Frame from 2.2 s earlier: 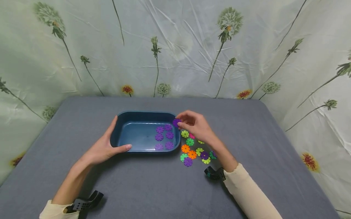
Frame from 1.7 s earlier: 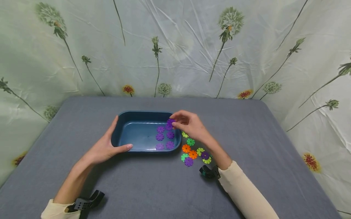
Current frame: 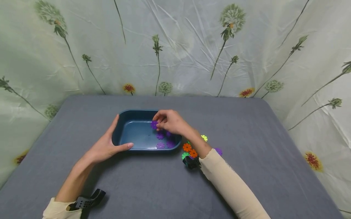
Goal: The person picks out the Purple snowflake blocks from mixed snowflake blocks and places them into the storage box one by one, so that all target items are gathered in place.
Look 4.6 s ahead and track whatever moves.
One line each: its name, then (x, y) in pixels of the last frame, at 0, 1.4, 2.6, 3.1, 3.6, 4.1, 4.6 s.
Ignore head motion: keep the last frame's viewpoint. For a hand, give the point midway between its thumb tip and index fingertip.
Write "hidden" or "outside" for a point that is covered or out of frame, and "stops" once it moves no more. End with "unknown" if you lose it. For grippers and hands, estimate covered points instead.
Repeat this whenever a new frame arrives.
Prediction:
right hand: (153, 125) (152, 126) (170, 125) (181, 131) (185, 138) (188, 144) (189, 155)

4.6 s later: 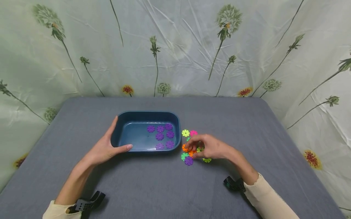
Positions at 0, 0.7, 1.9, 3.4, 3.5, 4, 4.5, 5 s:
purple snowflake block: (189, 161) (189, 161) (189, 161) (183, 140) (182, 139) (178, 132) (171, 128) (166, 128)
right hand: (188, 155) (191, 160) (187, 162) (183, 139) (182, 138) (177, 131) (171, 127) (165, 127)

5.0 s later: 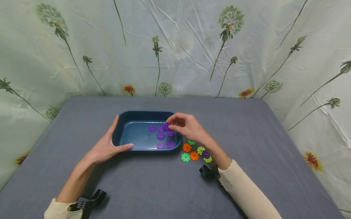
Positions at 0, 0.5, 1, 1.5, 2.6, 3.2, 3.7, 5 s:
purple snowflake block: (167, 127) (163, 128) (157, 131) (153, 131) (151, 137) stops
right hand: (166, 126) (161, 127) (157, 130) (153, 131) (154, 129) (164, 127) (174, 128) (192, 135)

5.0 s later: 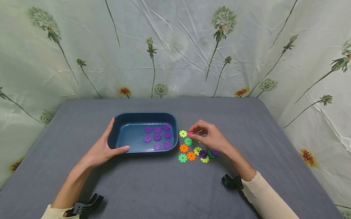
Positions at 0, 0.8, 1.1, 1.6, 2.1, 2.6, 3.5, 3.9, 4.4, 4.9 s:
purple snowflake block: (203, 154) (203, 154) (203, 154) (203, 154) (203, 154) (202, 152) (196, 142) (194, 137) (190, 132) (183, 130)
right hand: (188, 136) (199, 147) (200, 150) (202, 153) (201, 154) (201, 153) (195, 142) (193, 137) (189, 132) (182, 130)

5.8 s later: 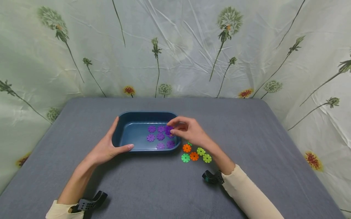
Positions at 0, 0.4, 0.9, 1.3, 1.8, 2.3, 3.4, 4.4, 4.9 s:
purple snowflake block: (169, 130) (163, 131) (158, 135) (154, 138) (151, 141) (150, 144) (149, 147) stops
right hand: (168, 130) (162, 131) (156, 135) (152, 137) (148, 141) (147, 144) (158, 135) (175, 134) (184, 136)

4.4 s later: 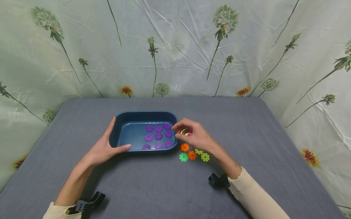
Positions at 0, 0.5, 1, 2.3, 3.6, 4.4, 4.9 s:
purple snowflake block: (216, 151) (216, 151) (216, 151) (216, 151) (216, 151) (202, 136) (189, 129)
right hand: (172, 134) (182, 135) (190, 136) (211, 144) (210, 150) (200, 137) (189, 128)

